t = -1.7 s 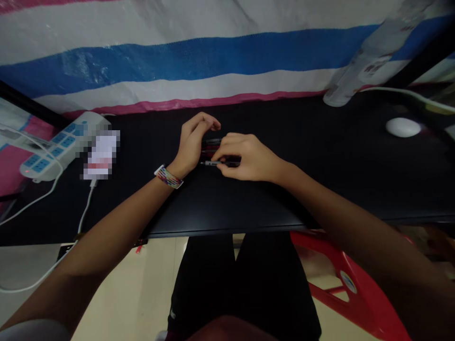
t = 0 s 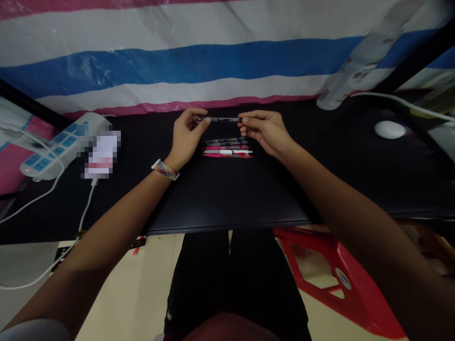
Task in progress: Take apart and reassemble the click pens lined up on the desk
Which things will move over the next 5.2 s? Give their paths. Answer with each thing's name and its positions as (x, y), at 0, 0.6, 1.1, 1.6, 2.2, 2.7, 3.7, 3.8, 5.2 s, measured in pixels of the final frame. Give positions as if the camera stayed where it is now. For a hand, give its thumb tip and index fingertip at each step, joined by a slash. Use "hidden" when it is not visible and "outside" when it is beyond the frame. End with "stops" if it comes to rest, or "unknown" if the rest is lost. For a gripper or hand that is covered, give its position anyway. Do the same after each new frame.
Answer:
grey and black click pen: (223, 119) (222, 119) (224, 117) (236, 114) (240, 114) (241, 114) (240, 115) (240, 115) (225, 121)
left hand: (212, 115)/(206, 120) (209, 113)/(204, 121) (205, 111)/(203, 124) (208, 117)/(201, 115) (200, 107)/(198, 124) (199, 105)/(198, 124) (199, 105)/(199, 125) (198, 105)/(199, 125) (211, 112)/(203, 134)
right hand: (235, 117)/(242, 115) (233, 113)/(239, 113) (239, 112)/(245, 112) (249, 101)/(254, 111) (255, 99)/(256, 109) (255, 100)/(256, 111) (254, 102)/(254, 112) (254, 102)/(254, 112) (239, 111)/(246, 117)

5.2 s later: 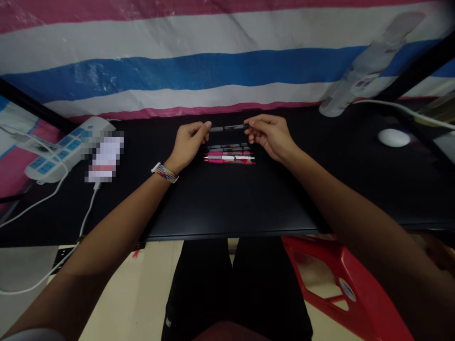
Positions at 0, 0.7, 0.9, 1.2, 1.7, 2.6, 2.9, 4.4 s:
left hand: (214, 118)/(205, 140) (217, 123)/(212, 119) (221, 128)/(214, 117) (219, 128)/(215, 131) (216, 131)/(214, 128) (217, 129)/(212, 125) stops
right hand: (242, 118)/(248, 123) (243, 120)/(248, 122) (242, 121)/(247, 122) (242, 122)/(246, 123) (248, 117)/(244, 118) (254, 114)/(247, 107) (255, 109)/(247, 108) (251, 112)/(250, 109)

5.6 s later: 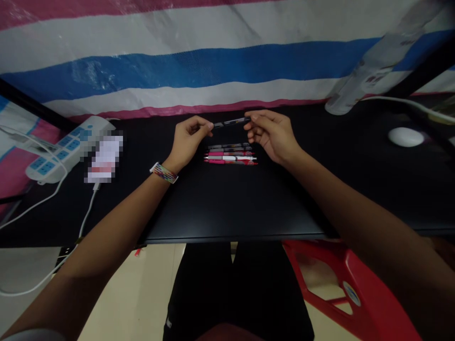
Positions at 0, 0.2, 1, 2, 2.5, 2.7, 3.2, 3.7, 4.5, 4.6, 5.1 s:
grey and black click pen: (230, 122) (231, 129) (230, 143) stops
red and pink click pen: (232, 162) (232, 162) (232, 162) (232, 162) (232, 162) (232, 162) (232, 162) (217, 164) (228, 171) (229, 171) (235, 141)
left hand: (217, 121)/(210, 130) (219, 130)/(216, 129) (216, 140)/(217, 143) (222, 132)/(224, 137) (219, 133)/(221, 132) (216, 131)/(218, 130) (215, 130)/(219, 132) (216, 130)/(220, 132) (216, 130)/(220, 133) (216, 130)/(220, 133) (231, 130)/(226, 139)
right hand: (246, 110)/(248, 116) (242, 115)/(247, 126) (244, 139)/(237, 141) (235, 133)/(229, 139) (234, 135)/(228, 141) (236, 138)/(230, 145) (222, 165)/(222, 172) (222, 164)/(220, 171) (222, 172)/(219, 172) (224, 171)/(219, 172) (233, 145)/(225, 142)

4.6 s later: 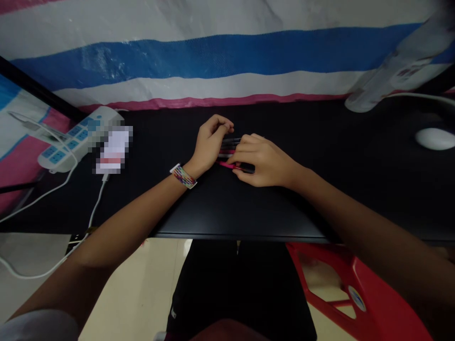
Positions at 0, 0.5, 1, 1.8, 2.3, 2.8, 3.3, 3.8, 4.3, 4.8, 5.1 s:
red and pink click pen: (239, 168) (248, 137) (244, 121) (241, 121) (242, 118) (242, 119) (242, 119) (243, 118) (244, 116) stops
left hand: (227, 124)/(231, 127) (244, 124)/(238, 134) (234, 117)/(230, 119) (228, 117)/(221, 125) (233, 112)/(224, 123) (230, 108)/(221, 128) (229, 112)/(223, 125) (227, 113)/(221, 121) (223, 113)/(218, 120) (219, 116)/(214, 112) (216, 115)/(214, 113)
right hand: (234, 168)/(229, 168) (245, 140)/(237, 138) (261, 108)/(261, 120) (254, 116)/(265, 118) (259, 114)/(267, 115) (258, 116)/(262, 115) (260, 115)/(267, 114) (262, 115)/(269, 113) (265, 116)/(272, 113) (271, 107)/(279, 112) (273, 105)/(281, 112)

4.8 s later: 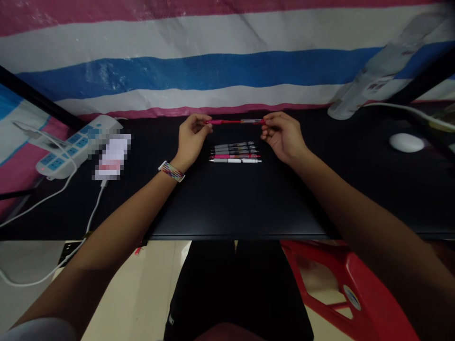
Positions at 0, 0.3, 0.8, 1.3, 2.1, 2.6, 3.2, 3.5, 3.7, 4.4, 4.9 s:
red and pink click pen: (237, 121) (237, 121) (238, 121) (235, 126) (233, 128) (234, 129) (235, 129) (235, 131) (236, 129) (240, 122) (238, 123)
left hand: (214, 124)/(210, 120) (212, 123)/(209, 121) (212, 122)/(209, 120) (218, 129)/(216, 126) (223, 129)/(217, 124) (224, 130)/(221, 116) (222, 126)/(221, 130) (222, 135)/(220, 132) (224, 131)/(222, 129) (224, 129)/(221, 126) (228, 128)/(223, 125)
right hand: (261, 116)/(269, 120) (262, 114)/(270, 120) (266, 115)/(270, 120) (254, 124)/(259, 123) (255, 130)/(257, 127) (254, 130)/(257, 127) (254, 130)/(257, 127) (255, 129)/(258, 128) (255, 129)/(259, 127) (264, 106)/(252, 115) (262, 111)/(252, 116)

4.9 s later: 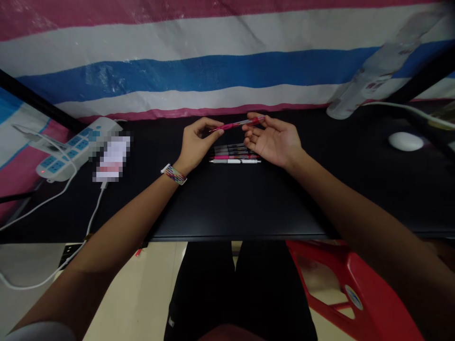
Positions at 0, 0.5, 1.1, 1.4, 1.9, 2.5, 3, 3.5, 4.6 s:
right hand: (261, 111)/(251, 116) (261, 110)/(253, 117) (264, 110)/(255, 116) (267, 111)/(257, 115) (268, 108)/(257, 117) (268, 105)/(257, 112) (266, 106)/(254, 112) (263, 105)/(253, 111) (253, 117)/(258, 117)

